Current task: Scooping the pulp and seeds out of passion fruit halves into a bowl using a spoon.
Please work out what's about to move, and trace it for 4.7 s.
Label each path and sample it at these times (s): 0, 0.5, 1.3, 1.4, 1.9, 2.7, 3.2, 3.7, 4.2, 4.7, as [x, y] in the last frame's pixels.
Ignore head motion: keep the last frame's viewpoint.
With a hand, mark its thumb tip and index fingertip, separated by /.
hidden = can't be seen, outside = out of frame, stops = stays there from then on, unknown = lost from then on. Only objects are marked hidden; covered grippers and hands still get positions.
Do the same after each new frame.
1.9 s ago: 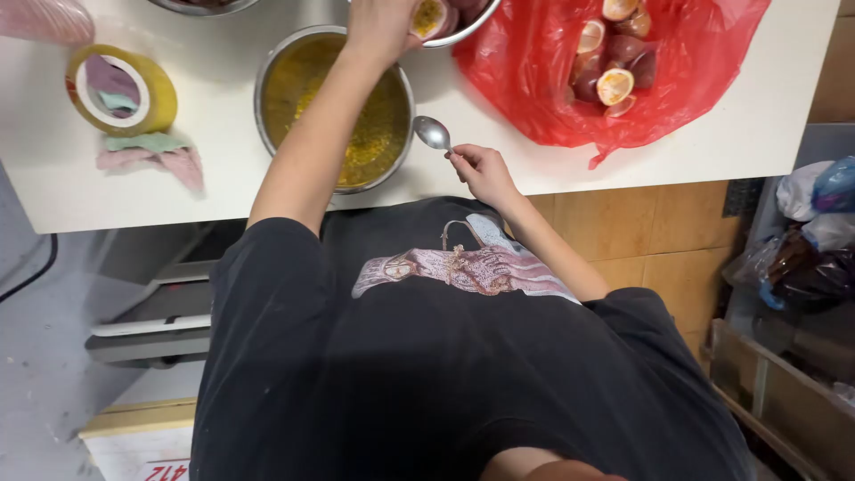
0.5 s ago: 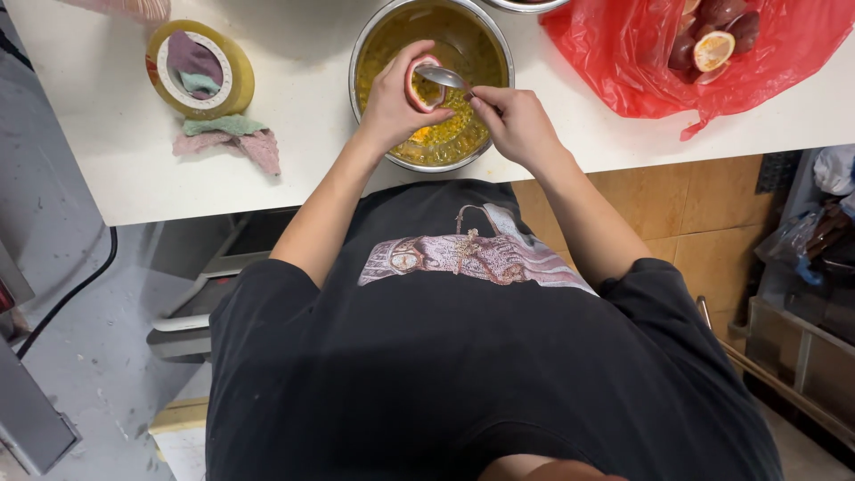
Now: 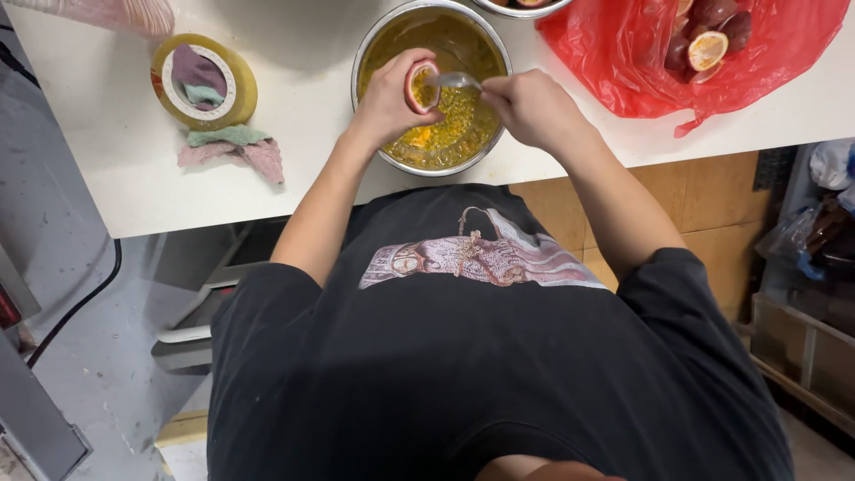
metal spoon: [466, 81] [456, 94] [452, 113] [457, 107] [459, 112] [457, 101] [458, 107] [479, 96] [459, 110] [455, 119]
left hand: [441, 120]/[433, 57] [436, 115]/[430, 58] [438, 132]/[431, 70] [439, 136]/[431, 77] [440, 137]/[431, 81] [436, 136]/[420, 80] [436, 136]/[425, 90] [437, 134]/[422, 84] [441, 137]/[422, 81] [443, 137]/[425, 76]
right hand: [485, 97]/[483, 92] [475, 108]/[472, 105] [467, 123]/[468, 123] [474, 118]/[477, 117] [474, 122]/[478, 122] [477, 110]/[482, 109] [475, 117]/[477, 114] [493, 107]/[494, 103] [477, 119]/[475, 117] [468, 127]/[468, 140]

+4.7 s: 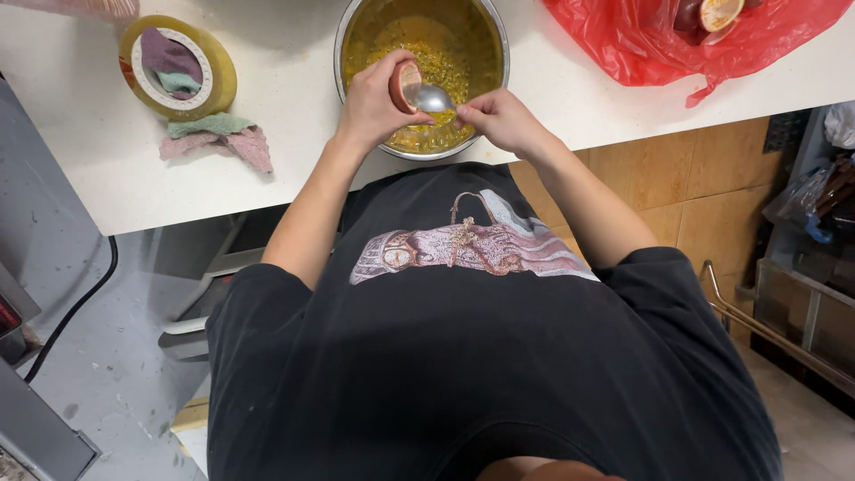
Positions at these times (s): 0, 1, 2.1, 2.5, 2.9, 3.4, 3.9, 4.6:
metal spoon: [446, 104] [460, 95] [452, 81] [424, 105] [400, 102] [391, 108] [394, 102] [399, 103]
passion fruit half: [405, 86] [410, 87] [402, 87] [352, 92] stops
left hand: [435, 125]/[413, 61] [431, 125]/[414, 60] [431, 128]/[405, 59] [381, 131]/[346, 66] [378, 130]/[343, 72] [379, 130]/[342, 73] [380, 129]/[339, 70] [383, 128]/[342, 65]
right hand: [461, 112]/[461, 126] [474, 103]/[482, 105] [466, 97]/[462, 109] [442, 116]/[445, 113] [419, 116]/[418, 111] [410, 121]/[409, 113] [414, 117]/[413, 108] [415, 110]/[415, 106]

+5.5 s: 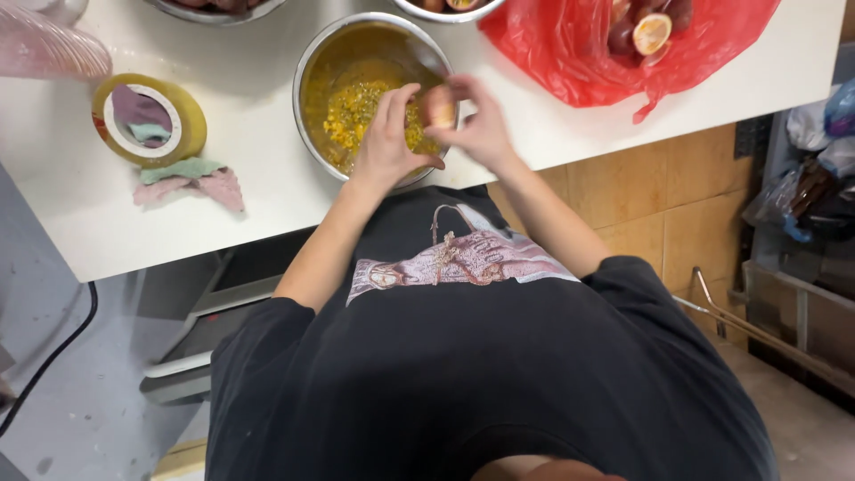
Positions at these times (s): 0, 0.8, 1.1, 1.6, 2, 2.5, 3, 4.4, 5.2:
metal spoon: [434, 73] [598, 46] [503, 73] [416, 114] [410, 114] [410, 124] [404, 125] [406, 136] [414, 124]
passion fruit half: [438, 110] [670, 34] stops
passion fruit half: hidden hidden [408, 61] [378, 121] [378, 124] [378, 128] [374, 125] [377, 120] [376, 118]
right hand: [435, 129]/[458, 74] [584, 67]/[598, 55] [517, 98]/[506, 101] [439, 131]/[430, 114] [432, 130]/[423, 115] [439, 141]/[424, 121] [432, 140]/[417, 124] [424, 150]/[420, 147] [429, 135]/[431, 137]

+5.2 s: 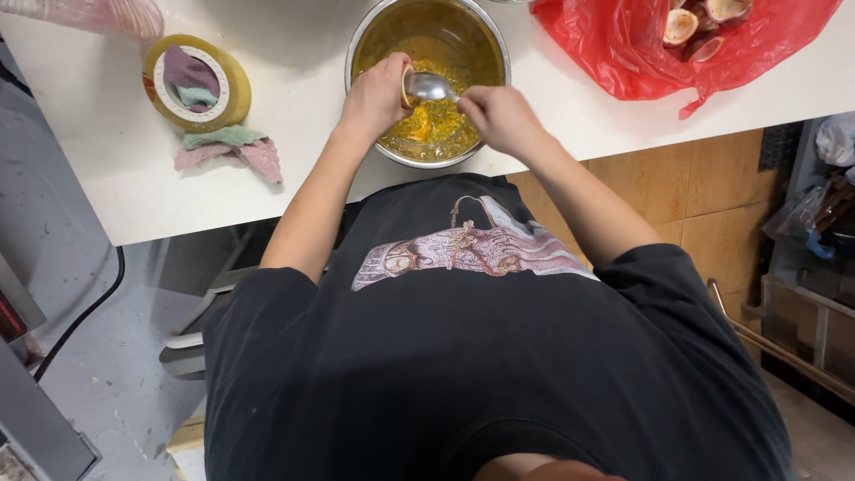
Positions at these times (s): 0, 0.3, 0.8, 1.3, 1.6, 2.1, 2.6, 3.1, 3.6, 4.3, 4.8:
metal spoon: [446, 92] [437, 104] [433, 105] [434, 108] [440, 91] [441, 98] [445, 105] [441, 109] [451, 104] [441, 108] [438, 106]
left hand: [410, 105]/[404, 67] [409, 114]/[406, 77] [407, 116]/[400, 78] [408, 114]/[406, 76] [411, 114]/[404, 77] [415, 110]/[412, 50] [414, 122]/[413, 84] [419, 122]/[417, 84] [416, 122]/[416, 83] [411, 117]/[410, 77] [404, 105]/[402, 75]

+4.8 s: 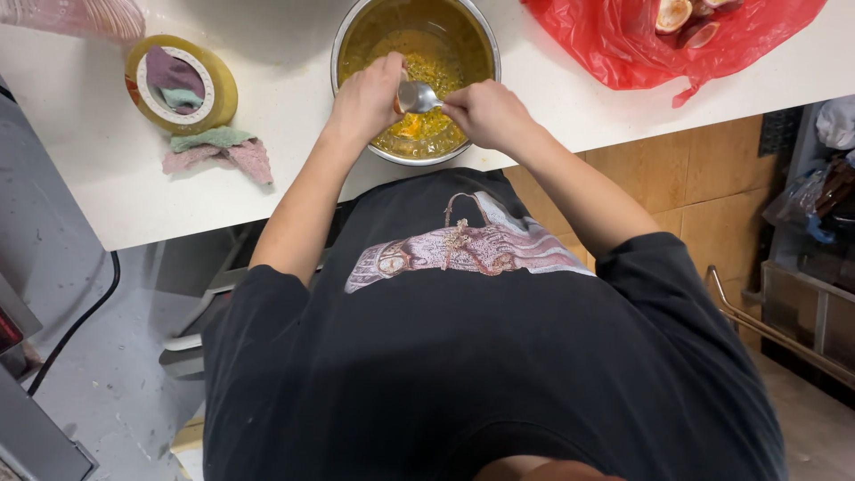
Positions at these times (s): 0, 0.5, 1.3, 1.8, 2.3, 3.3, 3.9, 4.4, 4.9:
metal spoon: [433, 102] [436, 93] [587, 67] outside [723, 29] [484, 36] [475, 40] [484, 56] [473, 70]
passion fruit half: [401, 94] [362, 79] [558, 49] outside stops
left hand: [399, 101]/[396, 71] [377, 112]/[357, 53] [485, 124]/[484, 26] outside unknown
right hand: [448, 109]/[449, 107] [452, 107]/[454, 105] [558, 69]/[572, 48] [719, 9]/[735, 12] [678, 55]/[692, 48] [516, 63]/[505, 43] [514, 72]/[501, 43] [518, 79]/[502, 53] [514, 92]/[502, 80]

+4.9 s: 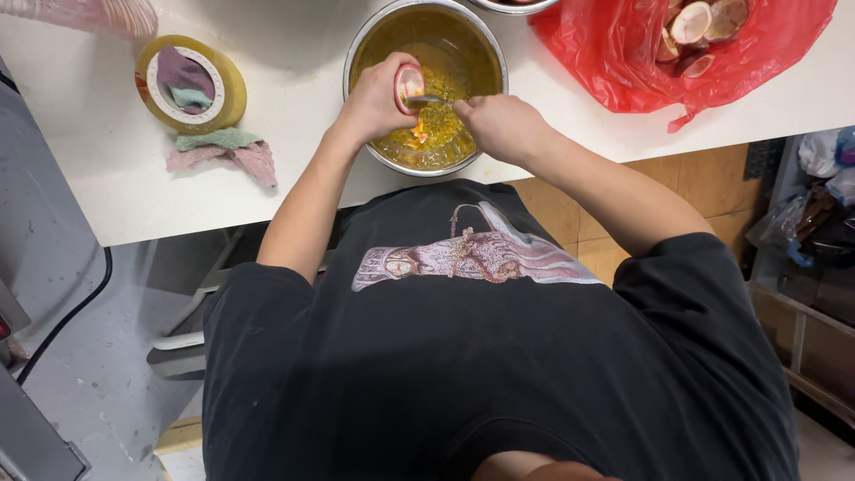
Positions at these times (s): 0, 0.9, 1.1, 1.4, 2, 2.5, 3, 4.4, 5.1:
metal spoon: [438, 100] [449, 79] [438, 98] [446, 97] [449, 97] [452, 96] [449, 101] [445, 115] [444, 115]
left hand: [418, 119]/[415, 68] [413, 105]/[417, 58] [416, 104]/[417, 60] [411, 109]/[413, 68] [419, 112]/[417, 70] [422, 111]/[423, 72] [421, 108]/[423, 66] [424, 127]/[416, 78] [430, 133]/[409, 71]
right hand: [479, 124]/[468, 111] [468, 96]/[469, 94] [454, 112]/[450, 108] [464, 115]/[457, 109] [470, 113]/[470, 112] [478, 113]/[475, 109] [467, 116]/[465, 114] [467, 130]/[462, 126] [464, 126]/[457, 119]

